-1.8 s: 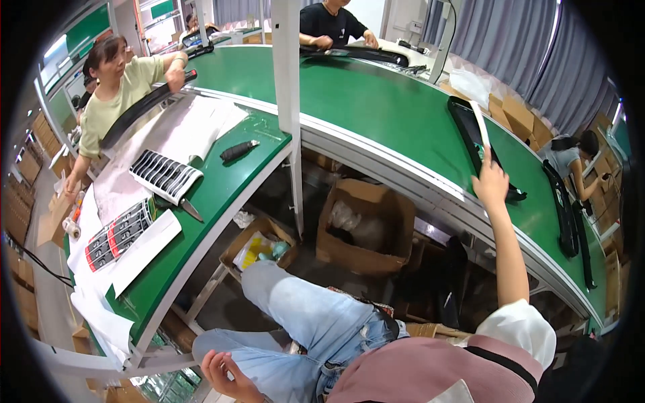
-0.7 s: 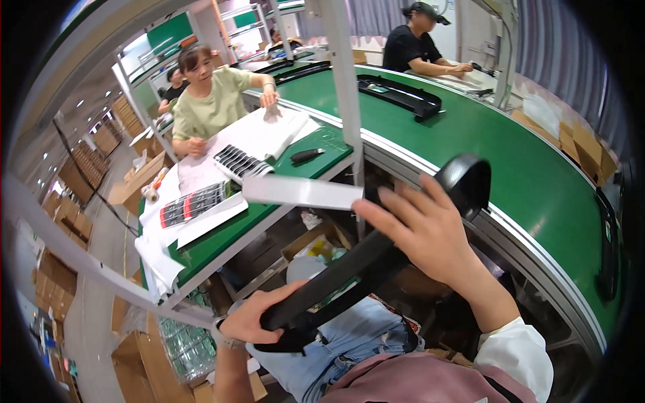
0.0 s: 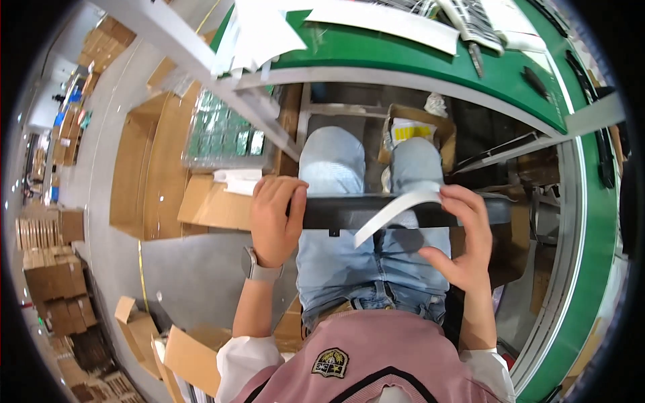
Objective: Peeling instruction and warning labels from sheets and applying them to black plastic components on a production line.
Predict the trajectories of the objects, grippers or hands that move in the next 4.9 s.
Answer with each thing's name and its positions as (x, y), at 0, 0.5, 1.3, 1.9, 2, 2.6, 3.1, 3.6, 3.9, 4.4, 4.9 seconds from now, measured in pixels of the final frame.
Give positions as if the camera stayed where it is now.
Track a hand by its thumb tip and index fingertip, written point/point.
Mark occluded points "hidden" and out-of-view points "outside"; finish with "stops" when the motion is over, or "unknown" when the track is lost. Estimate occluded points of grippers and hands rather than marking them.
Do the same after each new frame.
black plastic housing: (388, 212) (366, 200) (354, 200) (344, 203) (346, 203) (354, 207) (352, 205) (357, 203) (395, 211) hidden (601, 260)
black and red warning label: (393, 210) (343, 217) (331, 221) (332, 222) (330, 223) (327, 223) (328, 223) (319, 216) (328, 219) hidden hidden
left hand: (304, 190)/(305, 187) (302, 218)/(295, 217) (297, 215)/(281, 220) (300, 218)/(274, 217) (300, 218)/(272, 213) (296, 216)/(268, 211) (296, 216)/(269, 212) (291, 206)/(267, 208) (280, 208)/(262, 211) (283, 177)/(279, 181) (305, 202)/(300, 205)
right hand: (423, 244)/(442, 200) (387, 219)/(391, 218) (372, 218)/(381, 220) (374, 220)/(382, 221) (373, 220)/(382, 222) (370, 221)/(379, 224) (370, 222)/(384, 223) (371, 228)/(347, 203) (481, 209)/(476, 191) (578, 312)/(575, 313) unknown

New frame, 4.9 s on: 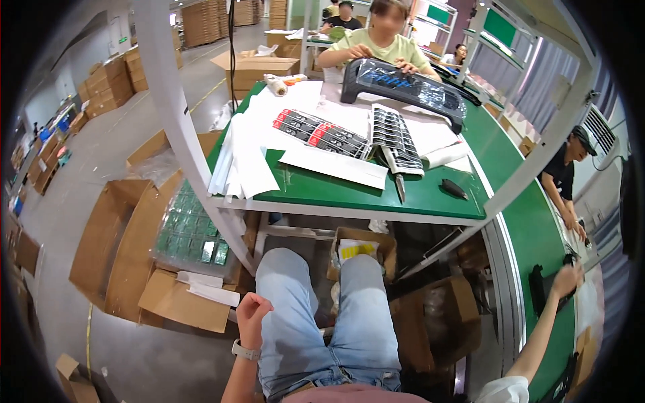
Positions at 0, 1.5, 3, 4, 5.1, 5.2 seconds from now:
black plastic housing: (546, 287) hidden hidden (530, 218) stops
black plastic housing: (562, 383) hidden (556, 366) (556, 350) (459, 334) (417, 335)
black and red warning label: hidden hidden (562, 353) (558, 309) (459, 348) (420, 347)
sheet of warning labels: (333, 166) (339, 213) (311, 121) (316, 156) stops
left hand: (269, 303)/(264, 305) (339, 226)/(342, 217) (343, 146)/(332, 124) (397, 266)/(401, 260) (401, 281)/(444, 251) (340, 270)/(366, 241)
right hand: (568, 264)/(574, 257) (354, 231)/(355, 217) (547, 347)/(564, 346) (534, 333)/(564, 325) (492, 376)/(489, 367) (469, 364)/(457, 358)

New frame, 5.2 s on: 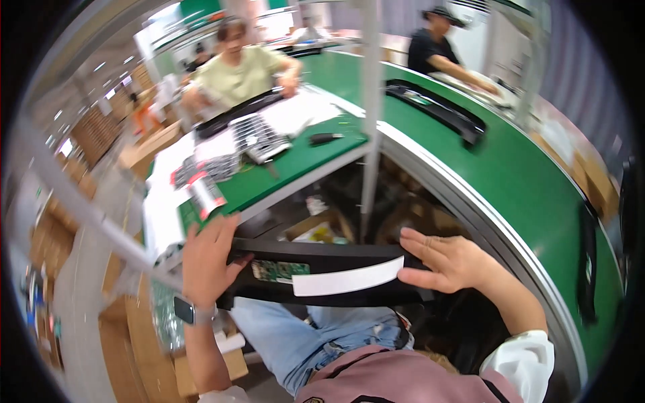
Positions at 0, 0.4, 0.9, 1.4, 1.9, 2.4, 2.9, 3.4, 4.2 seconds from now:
black plastic housing: (322, 272) (271, 291) (246, 292) (255, 286) (262, 293) (267, 301) (267, 305) (264, 299) (264, 285)
black and red warning label: (349, 280) (287, 265) (252, 292) (243, 304) (246, 316) (249, 319) stops
left hand: (245, 260)/(242, 226) (239, 322)/(232, 312) (230, 315)/(224, 307) (220, 322)/(230, 323) (227, 329)/(224, 337) (231, 333)/(226, 339) (238, 335)/(225, 347) (232, 336)/(221, 352) (230, 336)/(221, 351)
right hand: (425, 266)/(394, 269) (337, 263)/(311, 255) (269, 271)/(263, 264) (265, 283)/(266, 280) (264, 296)/(267, 292) (269, 300)/(272, 297) (270, 299)/(273, 296) (266, 301)/(270, 298) (314, 269)/(288, 271)

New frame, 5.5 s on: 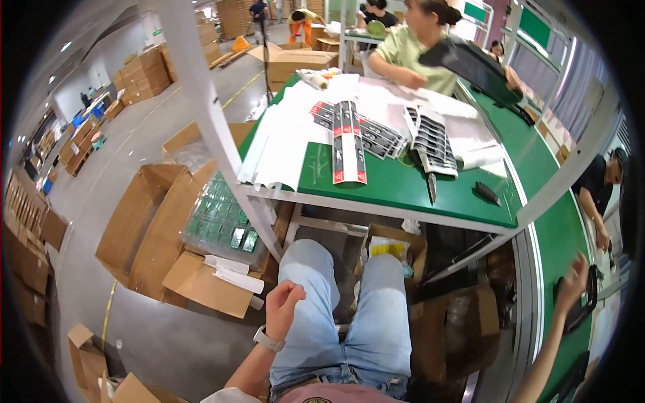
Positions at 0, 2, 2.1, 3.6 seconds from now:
sheet of warning labels: (348, 143) (363, 213) (363, 214) (368, 220)
left hand: (304, 290)/(302, 296) (358, 229)/(364, 228) (358, 230)/(364, 228) (363, 231)/(369, 233)
right hand: (574, 267)/(580, 253) (366, 246)/(376, 228) (366, 246)/(376, 228) (378, 246)/(384, 238)

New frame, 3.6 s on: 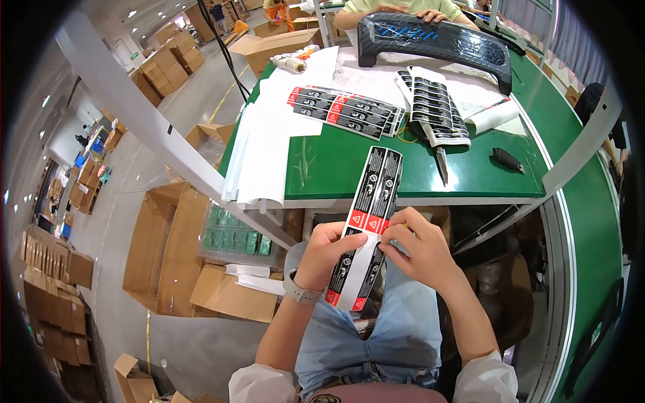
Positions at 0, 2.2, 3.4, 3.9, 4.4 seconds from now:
black plastic housing: (597, 332) hidden (587, 297) (558, 304) (444, 318)
sheet of warning labels: (367, 225) (333, 128) stops
left hand: (364, 235)/(373, 233) (391, 175)/(390, 167) (553, 374)/(571, 306) (515, 337)/(538, 281) (315, 345)/(369, 296)

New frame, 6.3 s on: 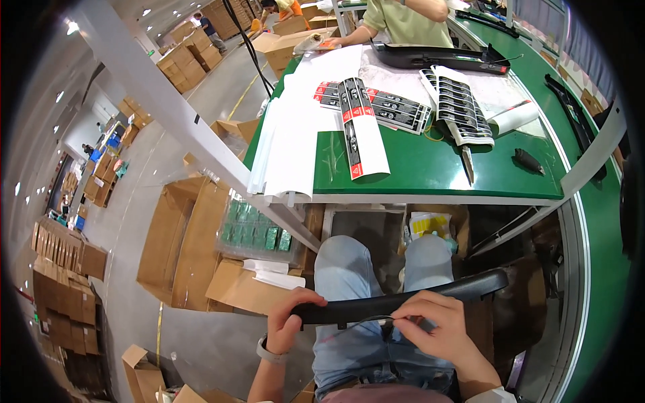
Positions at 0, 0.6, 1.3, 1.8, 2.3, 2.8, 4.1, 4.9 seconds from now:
black plastic housing: (398, 303) (396, 301) (398, 298) (391, 300) (376, 309) (368, 309) (365, 311) (397, 301)
black and red warning label: (368, 320) (352, 311) (346, 307) (344, 307) (341, 318) (337, 321) (339, 322) (323, 306)
left hand: (317, 319)/(320, 301) (319, 317)/(316, 313) (313, 307)/(301, 294) (313, 307)/(295, 304) (310, 315)/(290, 314) (307, 319)/(289, 320) (311, 322)/(287, 321) (311, 311)/(290, 313)
right hand: (398, 320)/(397, 313) (386, 311)/(386, 303) (381, 307)/(382, 299) (381, 302)/(382, 294) (380, 317)/(381, 297) (374, 320)/(376, 308) (375, 320)/(382, 316) (335, 339)/(317, 316)

